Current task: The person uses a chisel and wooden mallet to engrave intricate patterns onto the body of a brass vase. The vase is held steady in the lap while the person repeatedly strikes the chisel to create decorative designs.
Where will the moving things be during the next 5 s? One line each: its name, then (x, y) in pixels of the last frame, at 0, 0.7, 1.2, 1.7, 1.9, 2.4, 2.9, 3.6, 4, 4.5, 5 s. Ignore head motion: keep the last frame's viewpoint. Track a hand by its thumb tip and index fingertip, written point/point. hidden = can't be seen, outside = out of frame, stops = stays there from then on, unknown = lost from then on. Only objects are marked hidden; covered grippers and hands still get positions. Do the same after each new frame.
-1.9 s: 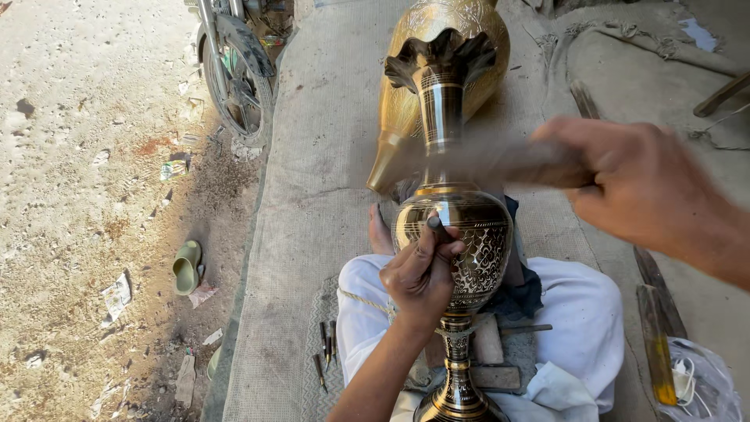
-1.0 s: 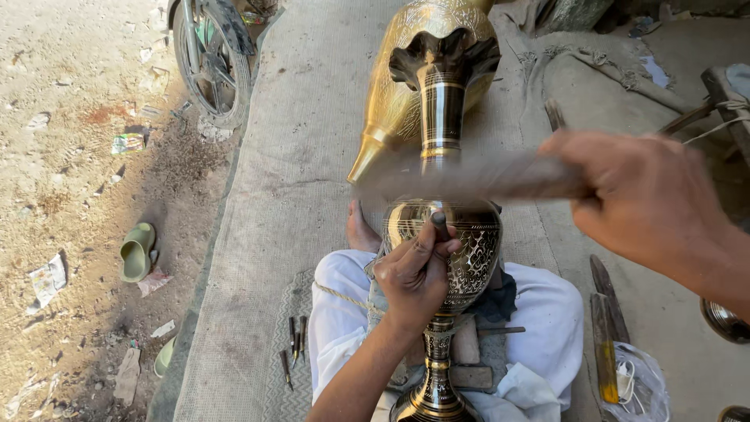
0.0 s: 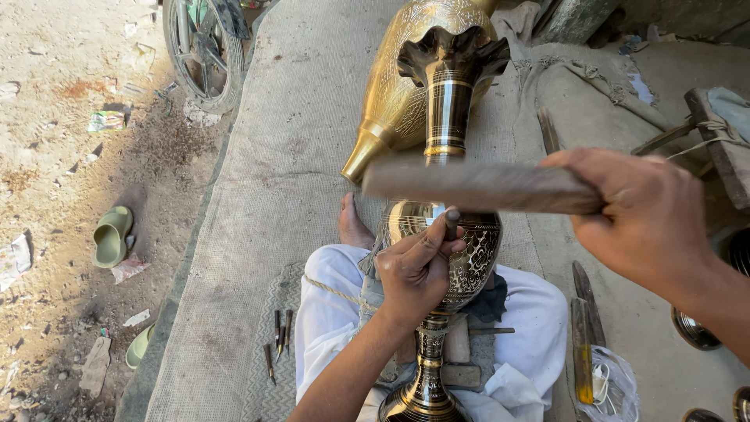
flat wooden mallet stick: (510, 188) (486, 177) (437, 188) (496, 196) (503, 208) (485, 206) (511, 202) (528, 190) (528, 198) (524, 195) (521, 180)
small metal chisel: (451, 225) (432, 228) (396, 232) (451, 234) (447, 237) (437, 238) (421, 231) (467, 219) (471, 219) (460, 230) (459, 220)
left hand: (441, 242)/(451, 212) (418, 247)/(430, 212) (385, 251)/(395, 215) (446, 250)/(459, 228) (444, 247)/(452, 224) (441, 246)/(450, 228) (436, 245)/(439, 213) (447, 244)/(471, 214) (455, 238)/(473, 200) (454, 234)/(460, 206) (453, 232)/(458, 202)
right hand: (563, 203)/(549, 176) (530, 200)/(527, 180) (500, 201)/(484, 175) (548, 213)/(540, 195) (560, 213)/(537, 193) (541, 215)/(529, 194) (564, 233)/(555, 206) (570, 221)/(570, 193) (583, 231)/(568, 196) (566, 184)/(561, 174) (585, 192)/(565, 168)

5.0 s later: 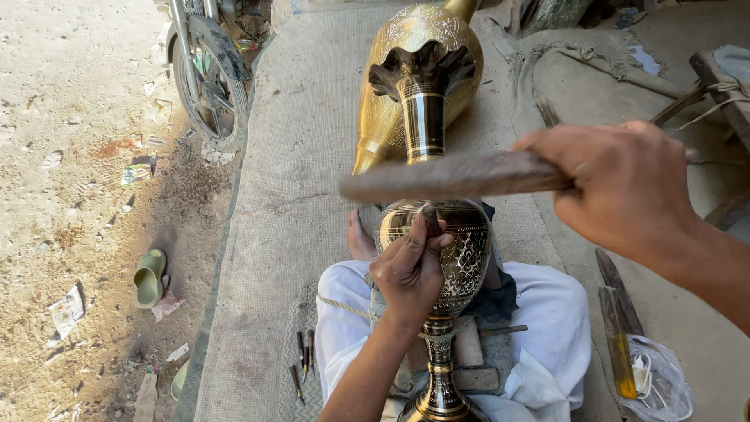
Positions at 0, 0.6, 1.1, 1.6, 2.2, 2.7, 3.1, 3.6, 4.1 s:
flat wooden mallet stick: (486, 175) (493, 189) (497, 180) (523, 128) (488, 186) (478, 194) (488, 210) (506, 183) (487, 160)
small metal chisel: (432, 222) (437, 229) (440, 220) (443, 219) (445, 217) (428, 226) (414, 235) (418, 217) (422, 216)
left hand: (431, 234)/(426, 206) (434, 237)/(431, 208) (429, 241)/(433, 206) (431, 242)/(436, 206) (433, 239)/(438, 204) (430, 243)/(433, 214) (426, 242)/(424, 228) (419, 234)/(422, 206) (424, 231)/(428, 205)
right hand: (550, 177)/(525, 157) (548, 184)/(530, 166) (545, 191)/(528, 164) (525, 188)/(523, 163) (528, 187)/(513, 170) (536, 208)/(520, 180) (547, 225)/(538, 198) (543, 212)/(540, 184) (530, 196)/(528, 174)

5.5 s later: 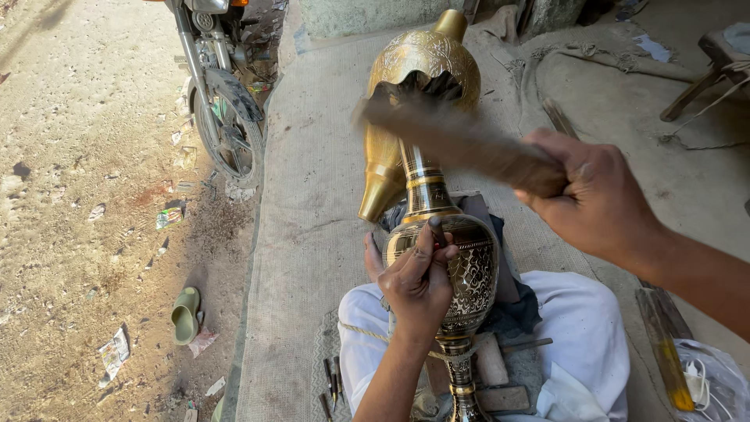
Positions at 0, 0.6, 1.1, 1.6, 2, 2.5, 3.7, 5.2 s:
flat wooden mallet stick: (480, 148) (479, 195) (479, 187) (507, 162) (509, 191) (531, 175) (489, 114) (505, 242)
left hand: (439, 250)/(434, 221) (439, 253)/(440, 223) (442, 251)/(441, 216) (440, 250)/(443, 214) (442, 248)/(442, 214) (439, 251)/(442, 216) (441, 238)/(430, 208) (440, 252)/(450, 230)
right hand: (519, 187)/(521, 178) (535, 194)/(515, 180) (530, 198)/(518, 179) (533, 202)/(524, 174) (563, 210)/(546, 183) (559, 205)/(539, 178) (548, 176)/(527, 158) (540, 284)/(550, 248)

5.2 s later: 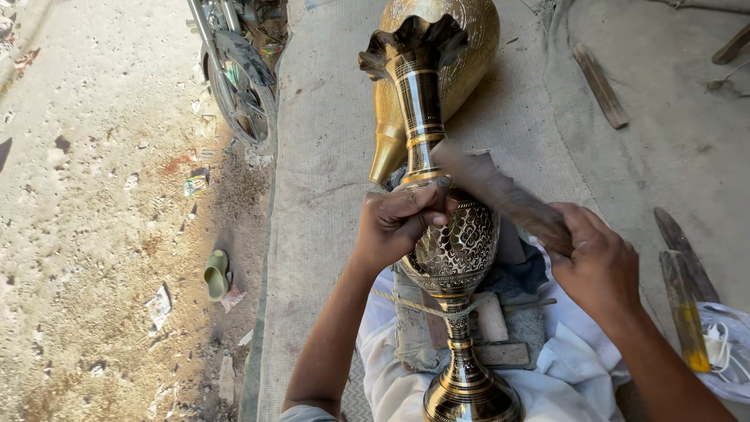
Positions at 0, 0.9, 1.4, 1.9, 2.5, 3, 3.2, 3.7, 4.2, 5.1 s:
flat wooden mallet stick: (510, 199) (516, 169) (486, 184) (503, 174) (496, 179) (496, 182) (501, 181) (519, 162) (530, 119) (512, 139)
left hand: (437, 211)/(445, 187) (440, 215)/(450, 195) (438, 215)/(450, 192) (434, 210)/(444, 201) (438, 208)/(448, 205) (438, 208)/(450, 190) (442, 211)/(453, 187) (441, 203)/(449, 171) (441, 207)/(445, 175) (434, 209)/(438, 189)
right hand: (545, 242)/(556, 205) (542, 196)/(546, 173) (544, 198)/(541, 165) (544, 201)/(545, 181) (550, 195)/(556, 176) (556, 202)/(553, 179) (557, 201)/(555, 176) (585, 207)/(580, 179) (549, 181)/(551, 137) (555, 184)/(549, 149)

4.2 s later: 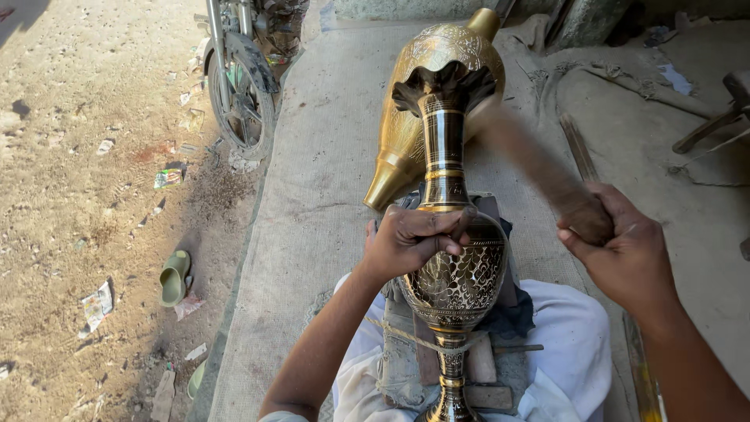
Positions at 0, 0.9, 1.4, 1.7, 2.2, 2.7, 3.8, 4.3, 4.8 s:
flat wooden mallet stick: (547, 176) (529, 191) (529, 203) (521, 215) (534, 171) (545, 144) (552, 179) (524, 195) (560, 215)
small metal chisel: (462, 224) (449, 226) (449, 222) (450, 222) (447, 215) (443, 219) (443, 215) (442, 217) (484, 197)
left hand: (455, 244)/(467, 214) (447, 245)/(455, 227) (448, 243)/(456, 226) (448, 241)/(457, 224) (447, 239)/(455, 210) (443, 236)/(452, 214) (440, 235)/(449, 219) (438, 237)/(448, 222) (479, 227)/(486, 193)
right hand: (558, 236)/(565, 196) (563, 239)/(563, 207) (570, 244)/(573, 212) (579, 252)/(575, 221) (558, 222)/(554, 188) (555, 222)/(555, 197) (584, 229)/(585, 192) (570, 234)/(564, 202) (542, 277)/(561, 255)

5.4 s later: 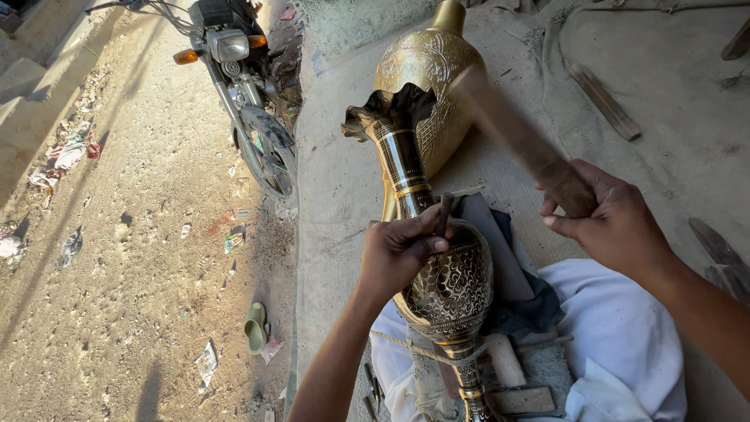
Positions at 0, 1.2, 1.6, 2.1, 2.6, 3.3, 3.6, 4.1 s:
flat wooden mallet stick: (527, 144) (524, 119) (503, 151) (516, 125) (496, 181) (499, 192) (491, 163) (503, 133)
small metal chisel: (443, 215) (437, 211) (433, 213) (433, 213) (429, 215) (424, 221) (422, 220) (417, 220)
left hand: (443, 242)/(444, 207) (440, 238)/(436, 202) (437, 238)/(433, 205) (435, 241)/(432, 206) (433, 241)/(431, 207) (428, 241)/(430, 221) (426, 244)/(426, 217) (424, 244)/(424, 217)
right hand: (550, 220)/(555, 195) (547, 207)/(540, 187) (538, 208)/(537, 181) (542, 210)/(528, 183) (538, 206)/(533, 182) (553, 212)/(542, 188) (530, 210)/(525, 182) (531, 209)/(524, 193)

